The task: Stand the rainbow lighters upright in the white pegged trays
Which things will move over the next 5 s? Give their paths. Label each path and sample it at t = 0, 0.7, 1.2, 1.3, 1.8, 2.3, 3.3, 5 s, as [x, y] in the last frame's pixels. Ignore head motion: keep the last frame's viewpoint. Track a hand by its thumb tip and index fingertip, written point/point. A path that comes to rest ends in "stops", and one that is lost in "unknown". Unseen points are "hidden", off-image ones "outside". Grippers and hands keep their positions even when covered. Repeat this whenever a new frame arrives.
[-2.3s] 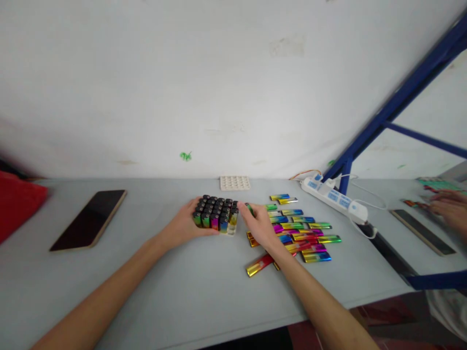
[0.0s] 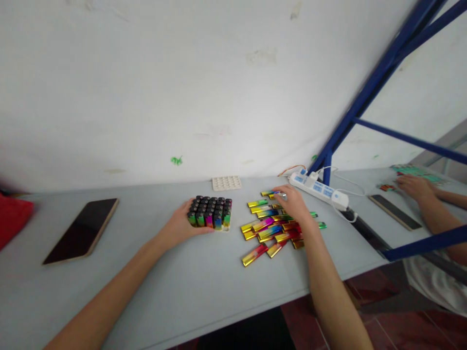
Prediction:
white pegged tray: [212, 223] [212, 223] [212, 223] [212, 223] [212, 223] [212, 223] [212, 223] [221, 186]
white pegged tray: [226, 183] [226, 183] [226, 183] [226, 183] [226, 183] [226, 183] [226, 183] [223, 214]
silver and gold lighter: [260, 208] [260, 208] [256, 203] [255, 198] [242, 201] [245, 205] [227, 223] [234, 180]
right hand: [274, 194]/[270, 194] [268, 207]/[265, 208] [260, 200]/[262, 195] [260, 191]/[260, 187] [236, 189]/[240, 199] [233, 199]/[244, 213] [223, 225]/[232, 226] [228, 223]/[227, 217]

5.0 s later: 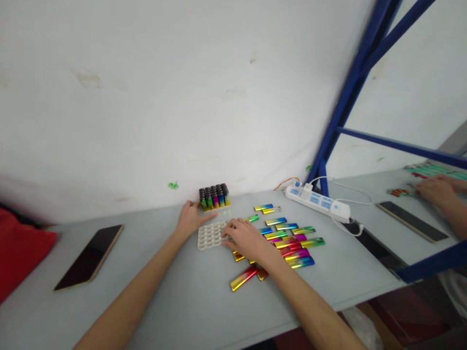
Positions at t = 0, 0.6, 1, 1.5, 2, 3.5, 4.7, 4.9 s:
blue and gold lighter: [263, 206] [261, 209] [257, 207] [245, 212] [244, 217] [210, 228] stops
green and gold lighter: [251, 220] [251, 220] [251, 220] [251, 220] [251, 220] [251, 220] [238, 219] [240, 216]
right hand: [223, 244]/[223, 238] [262, 214]/[254, 208] [255, 208]/[250, 207] [238, 203]/[242, 215] [239, 200]/[246, 224] [210, 231]/[211, 225] [230, 208]/[233, 212] [226, 209]/[234, 220]

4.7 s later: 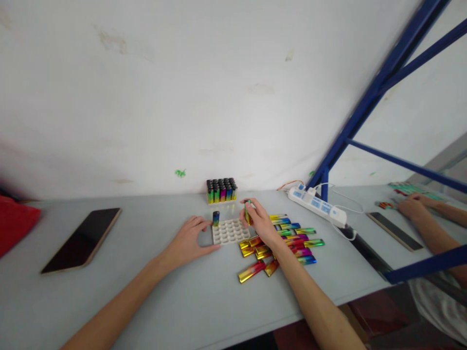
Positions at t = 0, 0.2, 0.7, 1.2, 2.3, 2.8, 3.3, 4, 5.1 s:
green and gold lighter: [248, 214] [250, 211] [244, 215] [225, 224] [217, 223] stops
silver and gold lighter: [278, 217] [278, 217] [278, 217] [278, 217] [278, 217] [277, 217] [264, 207] [233, 211] [226, 220]
right hand: [243, 202]/[241, 207] [237, 203]/[242, 215] [232, 211]/[240, 222] [218, 221]/[226, 230] [277, 218]/[272, 214] [274, 224]/[273, 218] [261, 206]/[264, 214] [226, 206]/[229, 216] [223, 216]/[223, 223]

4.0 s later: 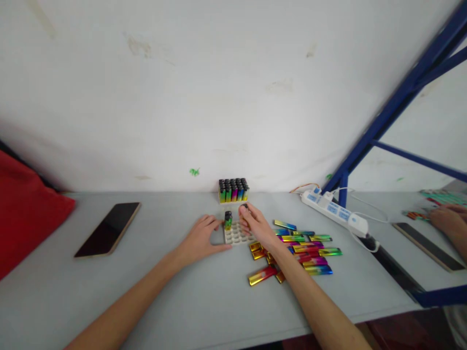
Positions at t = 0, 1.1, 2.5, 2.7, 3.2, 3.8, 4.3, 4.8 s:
silver and gold lighter: [245, 212] [237, 221] [228, 226] stops
blue and gold lighter: [285, 225] [285, 225] [285, 223] [281, 211] [249, 216] [252, 219] [250, 220] [238, 225]
right hand: [239, 207]/[241, 217] [235, 216]/[234, 223] [281, 224]/[283, 224] [274, 211]/[278, 212] [241, 205]/[240, 214] [246, 199]/[250, 222] [243, 202]/[248, 225] [232, 226]/[238, 227]

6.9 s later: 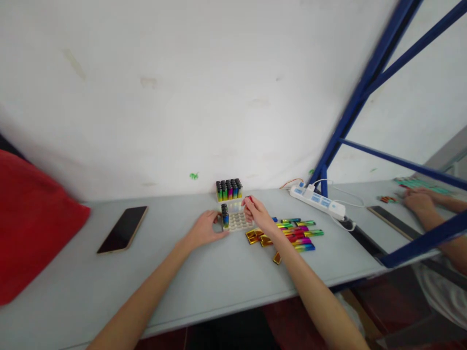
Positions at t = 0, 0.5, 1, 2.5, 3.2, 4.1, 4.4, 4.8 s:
red and gold lighter: [248, 207] [246, 210] [236, 215] [222, 224] stops
blue and gold lighter: [269, 219] [269, 219] [269, 219] [264, 222] [248, 197] [242, 206] [238, 203] [232, 210]
right hand: [244, 198]/[242, 208] [234, 209]/[243, 218] [228, 216]/[235, 223] [264, 223]/[264, 222] [241, 191]/[248, 198] [231, 206]/[238, 214] [230, 204]/[232, 211] [226, 210]/[231, 217]

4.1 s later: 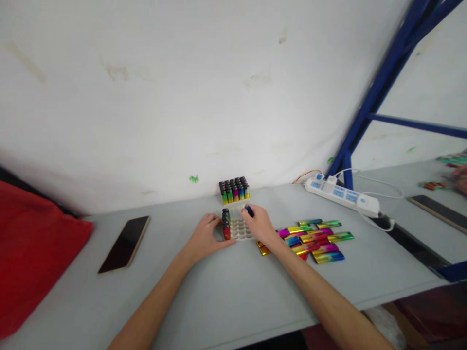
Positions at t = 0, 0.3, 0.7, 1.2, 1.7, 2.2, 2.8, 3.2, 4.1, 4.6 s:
blue and gold lighter: [250, 211] [245, 208] [238, 215] stops
magenta and gold lighter: [281, 234] [281, 234] [281, 234] [280, 235] [279, 235] [272, 217] [250, 212] [252, 217] [241, 219] [238, 219]
right hand: [238, 209]/[247, 218] [236, 207]/[240, 215] [233, 214]/[239, 221] [251, 213]/[250, 209] [289, 231]/[280, 226] [274, 216]/[277, 215] [238, 205]/[248, 218] [240, 213]/[251, 224] [238, 221]/[241, 225] [278, 232]/[274, 229]

